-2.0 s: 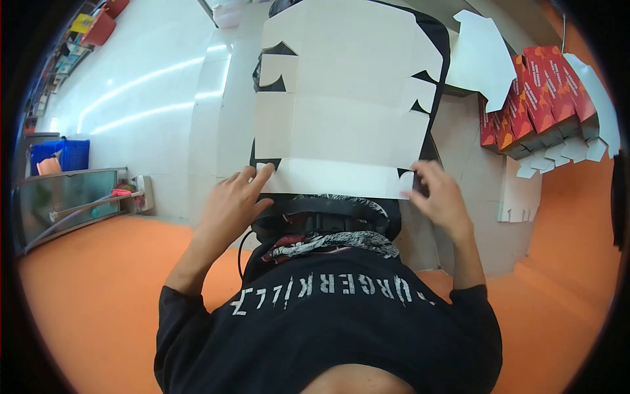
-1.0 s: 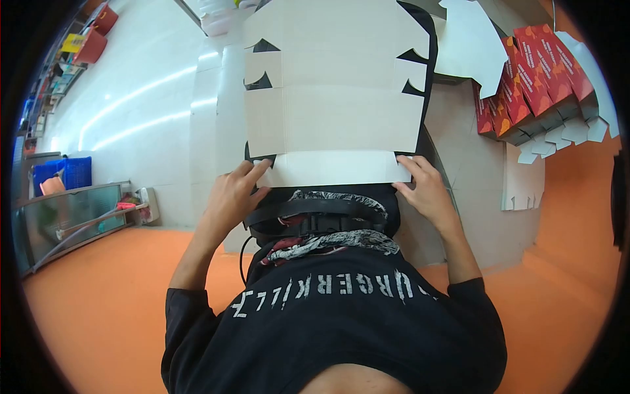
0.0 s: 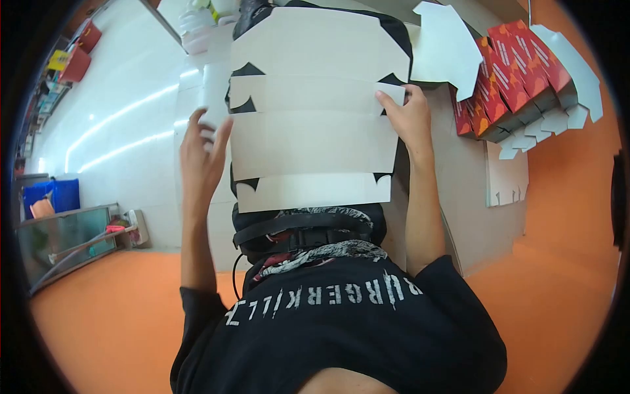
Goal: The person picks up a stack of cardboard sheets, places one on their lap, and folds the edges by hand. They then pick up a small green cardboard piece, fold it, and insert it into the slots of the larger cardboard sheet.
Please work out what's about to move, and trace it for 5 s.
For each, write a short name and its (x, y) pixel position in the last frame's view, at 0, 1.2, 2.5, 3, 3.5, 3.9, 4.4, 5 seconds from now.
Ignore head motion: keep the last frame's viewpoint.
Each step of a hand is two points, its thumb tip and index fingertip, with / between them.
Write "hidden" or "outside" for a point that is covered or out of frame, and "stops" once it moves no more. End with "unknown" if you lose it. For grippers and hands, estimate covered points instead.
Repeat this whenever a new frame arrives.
stack of flat cardboard box blanks: (315, 113) (312, 118) (307, 119) (312, 117) (316, 110) (327, 88) (320, 89) (317, 91)
left hand: (231, 122)/(210, 111) (248, 96)/(256, 93) (243, 99)/(250, 98) (239, 101)/(246, 98) (242, 101)/(246, 96) (254, 74)/(256, 73) (257, 76)/(260, 75) (252, 78)/(258, 77)
right hand: (379, 94)/(404, 89) (361, 96)/(370, 93) (345, 94)/(356, 100) (370, 93)/(375, 91) (376, 141)/(402, 126) (399, 101)/(419, 94) (381, 94)/(384, 92) (390, 92)/(387, 99)

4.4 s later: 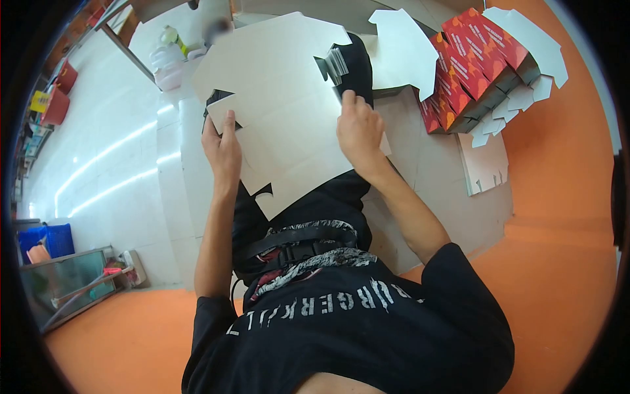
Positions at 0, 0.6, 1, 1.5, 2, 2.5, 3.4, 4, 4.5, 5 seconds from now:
stack of flat cardboard box blanks: (287, 113) (285, 115) (283, 120) (282, 124) (284, 124) (284, 124) (277, 97) (276, 94) (275, 98) (280, 97)
left hand: (228, 109)/(231, 108) (224, 112)/(229, 110) (223, 114)/(229, 112) (220, 114)/(228, 113) (221, 116)/(228, 115) (222, 117)/(228, 115) (212, 104)/(217, 99) (214, 103)/(218, 98) (216, 103)/(218, 108) (223, 102)/(225, 102)
right hand: (345, 108)/(348, 106) (353, 106)/(351, 113) (341, 123)/(339, 109) (323, 132)/(323, 126) (326, 130)/(325, 126) (325, 131)/(326, 126) (362, 127)/(377, 105) (352, 133)/(360, 122) (355, 131)/(357, 128) (365, 139)/(353, 150)

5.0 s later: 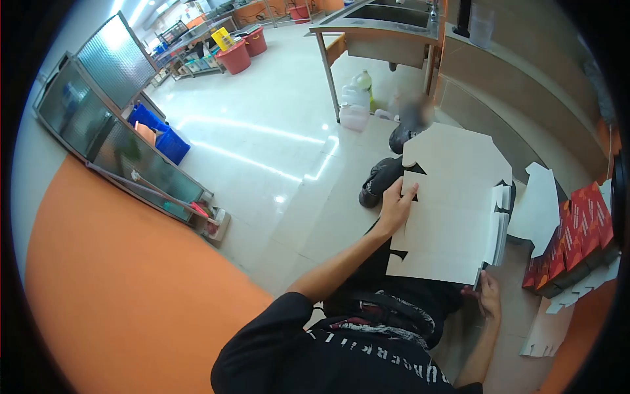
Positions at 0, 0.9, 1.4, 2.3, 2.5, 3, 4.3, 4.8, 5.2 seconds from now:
stack of flat cardboard box blanks: (451, 205) (458, 218) (457, 233) (456, 236) (460, 237) (455, 239) (456, 239) (431, 284) (431, 284)
red and green cardboard box with white interior: hidden hidden hidden hidden hidden hidden hidden (462, 222) (444, 227)
left hand: (415, 184)/(415, 183) (406, 189)/(410, 188) (418, 195)/(416, 195) (410, 193)/(411, 193) (416, 198)/(413, 197) (407, 207)/(401, 204) (395, 232)/(390, 218) (395, 228)/(389, 213) (418, 252)/(418, 234)
right hand: (484, 268)/(470, 272) (465, 284)/(463, 277) (471, 295)/(489, 273) (465, 297)/(471, 280) (464, 299)/(475, 275) (478, 268)/(475, 262) (480, 273)/(485, 268) (510, 270)/(510, 259) (454, 253)/(460, 246)

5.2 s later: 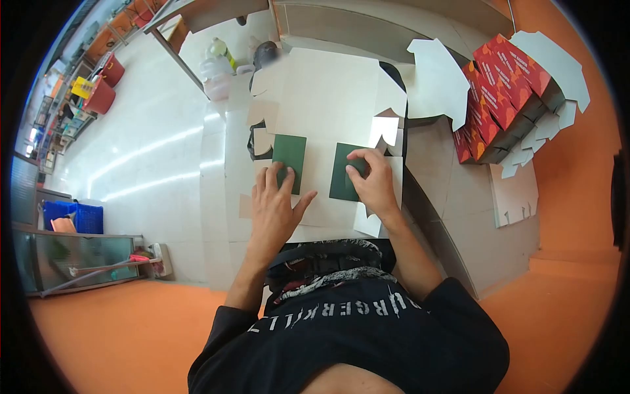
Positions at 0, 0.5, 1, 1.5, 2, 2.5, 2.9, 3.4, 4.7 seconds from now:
red and green cardboard box with white interior: (320, 148) (275, 138) (235, 120) (267, 129) (294, 144) (286, 150) (288, 152) (245, 121) (328, 104)
left hand: (303, 188)/(291, 171) (284, 138)/(287, 134) (296, 147)/(292, 139) (323, 211)/(330, 165) (281, 170)/(282, 170) (284, 167)/(286, 165) (297, 194)/(306, 179) (247, 136)/(231, 111) (255, 156)/(251, 144)
right hand: (350, 167)/(353, 157) (388, 167)/(374, 145) (336, 175)/(337, 165) (392, 118)/(393, 113) (357, 194)/(360, 169) (345, 242)/(358, 202) (335, 180)/(348, 169) (286, 219)/(287, 183) (395, 76)/(384, 64)

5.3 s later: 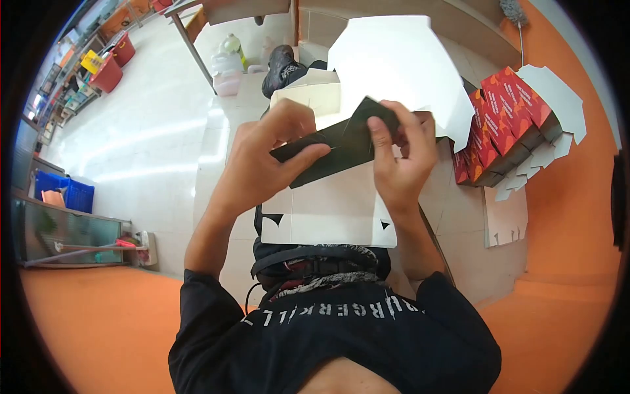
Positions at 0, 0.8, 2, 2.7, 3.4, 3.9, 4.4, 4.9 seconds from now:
red and green cardboard box with white interior: (354, 113) (352, 111) (470, 91) (463, 103) (454, 105) (454, 107) (452, 106) (448, 104)
left hand: (322, 148)/(310, 130) (332, 142)/(309, 133) (226, 168)/(225, 160) (256, 178)/(256, 169) (261, 182)/(263, 176) (266, 186)/(264, 176) (266, 188)/(263, 178) (264, 195)/(260, 187)
right hand: (365, 124)/(380, 105) (347, 159)/(357, 120) (433, 121)/(468, 114) (443, 139)/(470, 122) (421, 124)/(450, 116) (426, 127)/(448, 124) (428, 126)/(445, 124) (397, 194)/(404, 184)

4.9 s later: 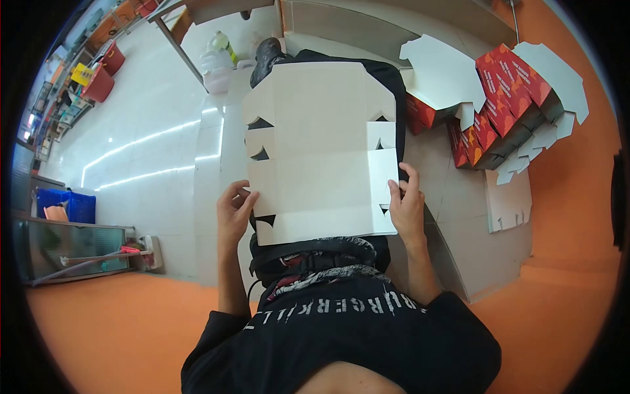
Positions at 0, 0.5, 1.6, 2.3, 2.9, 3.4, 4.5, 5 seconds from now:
red and green cardboard box with white interior: (321, 154) (325, 155) (308, 134) (233, 105) (293, 149) (294, 140) (202, 76) (225, 65)
left hand: (254, 192)/(250, 185) (258, 191)/(254, 186) (320, 174)/(307, 161) (281, 142)/(291, 128) (281, 219)/(283, 190) (278, 185)/(283, 176) (194, 129)/(196, 110) (201, 123)/(218, 89)
right hand: (392, 182)/(398, 171) (393, 179)/(399, 175) (337, 172)/(337, 159) (330, 168)/(332, 149) (379, 107)/(376, 101) (339, 193)/(348, 174) (288, 202)/(287, 160) (298, 162)/(294, 142)

